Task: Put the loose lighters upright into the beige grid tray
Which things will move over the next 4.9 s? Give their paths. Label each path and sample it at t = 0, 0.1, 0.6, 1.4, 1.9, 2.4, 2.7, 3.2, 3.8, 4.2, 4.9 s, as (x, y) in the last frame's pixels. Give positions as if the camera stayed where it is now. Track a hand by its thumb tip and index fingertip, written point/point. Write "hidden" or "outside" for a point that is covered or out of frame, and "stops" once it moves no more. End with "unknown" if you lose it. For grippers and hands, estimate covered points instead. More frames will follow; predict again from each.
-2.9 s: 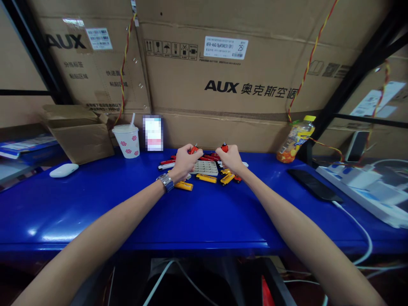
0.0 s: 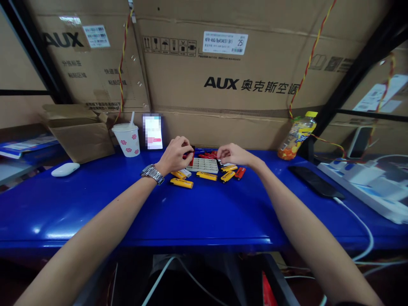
red lighter: (240, 173) (240, 173) (239, 174) (221, 148) (224, 147) (213, 150) (200, 160) (193, 161) stops
yellow lighter: (178, 174) (178, 174) (178, 174) (178, 174) (178, 174) (178, 174) (178, 174) (178, 174) (178, 174) (177, 174) (176, 155)
yellow lighter: (207, 176) (207, 176) (207, 176) (207, 176) (207, 176) (207, 176) (207, 176) (207, 176) (207, 176) (207, 176) (204, 166)
left hand: (192, 153)/(192, 153) (192, 154)/(194, 153) (191, 149)/(192, 149) (186, 145)/(187, 150) (182, 144)/(183, 149) (181, 147)/(183, 151) (185, 156)/(186, 158) (187, 158)/(187, 163) (168, 169)/(171, 168) (169, 176)/(169, 171) unknown
right hand: (223, 163)/(219, 160) (235, 167)/(230, 165) (244, 176)/(239, 174) (215, 147)/(220, 152) (226, 139)/(223, 152) (209, 147)/(212, 150) (198, 156)/(201, 155) (196, 158)/(199, 158) (195, 159)/(197, 158) (196, 161)/(199, 163) (204, 164)/(210, 165)

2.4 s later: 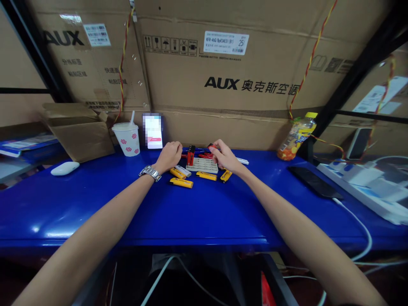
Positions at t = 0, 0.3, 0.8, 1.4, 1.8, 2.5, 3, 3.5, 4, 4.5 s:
red lighter: (212, 150) (199, 159) (193, 160) stops
yellow lighter: (177, 173) (177, 173) (177, 173) (177, 173) (176, 173) (175, 155) (175, 142) (180, 143) (186, 144) (186, 144)
yellow lighter: (207, 176) (207, 176) (207, 176) (207, 176) (207, 176) (203, 165) (201, 153) (212, 149) (221, 146) (218, 147)
left hand: (180, 146)/(182, 150) (184, 155)/(185, 157) (186, 157)/(187, 162) (167, 168)/(171, 168) (168, 176)/(169, 170) unknown
right hand: (208, 146)/(211, 150) (198, 156)/(201, 154) (195, 158)/(198, 157) (194, 158)/(197, 158) (195, 161)/(199, 162) (204, 164)/(210, 164) (199, 153)/(205, 155) unknown

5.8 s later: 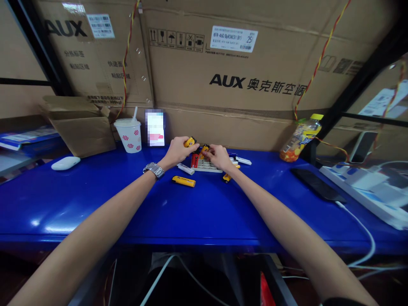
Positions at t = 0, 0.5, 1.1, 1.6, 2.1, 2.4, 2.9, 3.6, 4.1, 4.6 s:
yellow lighter: (189, 142) (194, 144) (204, 153) stops
yellow lighter: (185, 181) (185, 181) (185, 181) (185, 181) (197, 182) (202, 159) (185, 142) (190, 144) stops
yellow lighter: (227, 177) (227, 177) (227, 177) (227, 177) (225, 179) (214, 157) (224, 147) stops
left hand: (198, 145)/(188, 149) (197, 148)/(195, 149) (193, 142)/(191, 146) (182, 172)/(184, 171) (187, 178)/(191, 177) (200, 150)/(196, 157) (190, 126)/(187, 134) (194, 127)/(194, 143) (187, 137)/(189, 136) (187, 138)/(189, 136)
right hand: (203, 152)/(204, 154) (203, 142)/(202, 142) (209, 151)/(210, 149) (223, 165)/(218, 165) (224, 180)/(218, 178) (214, 155)/(212, 154) (226, 133)/(224, 139) (218, 143)/(224, 153) (216, 149)/(222, 154) (215, 149)/(221, 154)

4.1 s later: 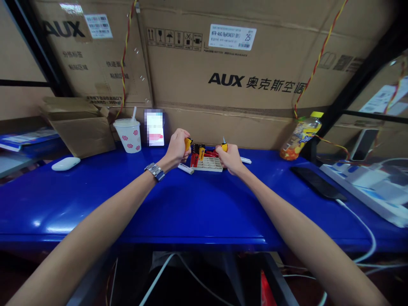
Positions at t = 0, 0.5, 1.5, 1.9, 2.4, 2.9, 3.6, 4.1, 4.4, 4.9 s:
yellow lighter: (187, 145) (188, 145) (192, 141) (193, 151) (203, 152) (201, 156) stops
yellow lighter: (224, 148) (224, 148) (203, 154) (202, 155) hidden hidden hidden hidden hidden hidden
yellow lighter: hidden hidden hidden hidden hidden hidden (227, 165) (228, 152) (231, 147) (231, 146)
left hand: (186, 137)/(188, 135) (186, 137)/(188, 135) (202, 141)/(191, 142) (203, 142)/(195, 143) (199, 135)/(199, 145) (192, 136)/(193, 146) (184, 144)/(187, 149) stops
right hand: (215, 148)/(221, 153) (214, 148)/(220, 153) (205, 151)/(207, 151) (207, 149)/(206, 146) (201, 153)/(206, 155) (200, 156)/(205, 151) (232, 169)/(226, 165) (224, 147)/(227, 149) (229, 133)/(229, 144) (223, 146)/(230, 152)

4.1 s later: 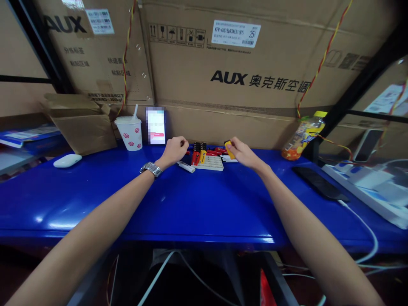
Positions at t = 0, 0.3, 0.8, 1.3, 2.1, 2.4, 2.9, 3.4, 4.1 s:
yellow lighter: (229, 150) (233, 146) (232, 145) (223, 149) (201, 158) stops
white lighter: (187, 167) (187, 167) (187, 167) (187, 167) (187, 167) (187, 167) (191, 171) (192, 162) (225, 143)
white lighter: hidden hidden hidden hidden hidden hidden (173, 163) (176, 158) (181, 147)
left hand: (186, 143)/(188, 148) (186, 143)/(188, 149) (185, 143)/(187, 149) (183, 146)/(184, 151) (176, 151)/(173, 154) (178, 157)/(171, 156) (179, 163)/(176, 161) (176, 163)/(173, 159) (185, 146)/(177, 146)
right hand: (225, 146)/(228, 148) (231, 132)/(231, 143) (224, 145)/(231, 151) (222, 137)/(215, 149) (204, 153)/(208, 148) (188, 172)/(186, 164) (189, 176)/(196, 172) (191, 166)/(192, 160) (219, 139)/(221, 144)

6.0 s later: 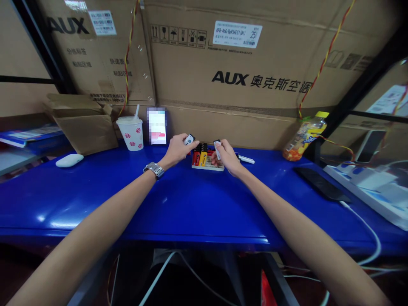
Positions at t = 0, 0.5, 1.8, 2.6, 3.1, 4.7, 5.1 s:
white lighter: (189, 140) (190, 141) (210, 153) stops
white lighter: hidden hidden hidden (228, 157) (231, 147) (197, 144) (197, 144)
white lighter: hidden hidden hidden (229, 160) (231, 151) (227, 147) (227, 147)
left hand: (198, 142)/(189, 145) (199, 143)/(190, 146) (191, 140)/(190, 144) (188, 147)/(192, 147) (189, 142)/(193, 143) (195, 134)/(193, 144) (195, 135)/(191, 143)
right hand: (213, 141)/(214, 147) (209, 149)/(207, 150) (211, 149)/(212, 146) (235, 165)/(224, 156) (229, 152)/(230, 153) (231, 132)/(224, 150) (232, 135)/(226, 150)

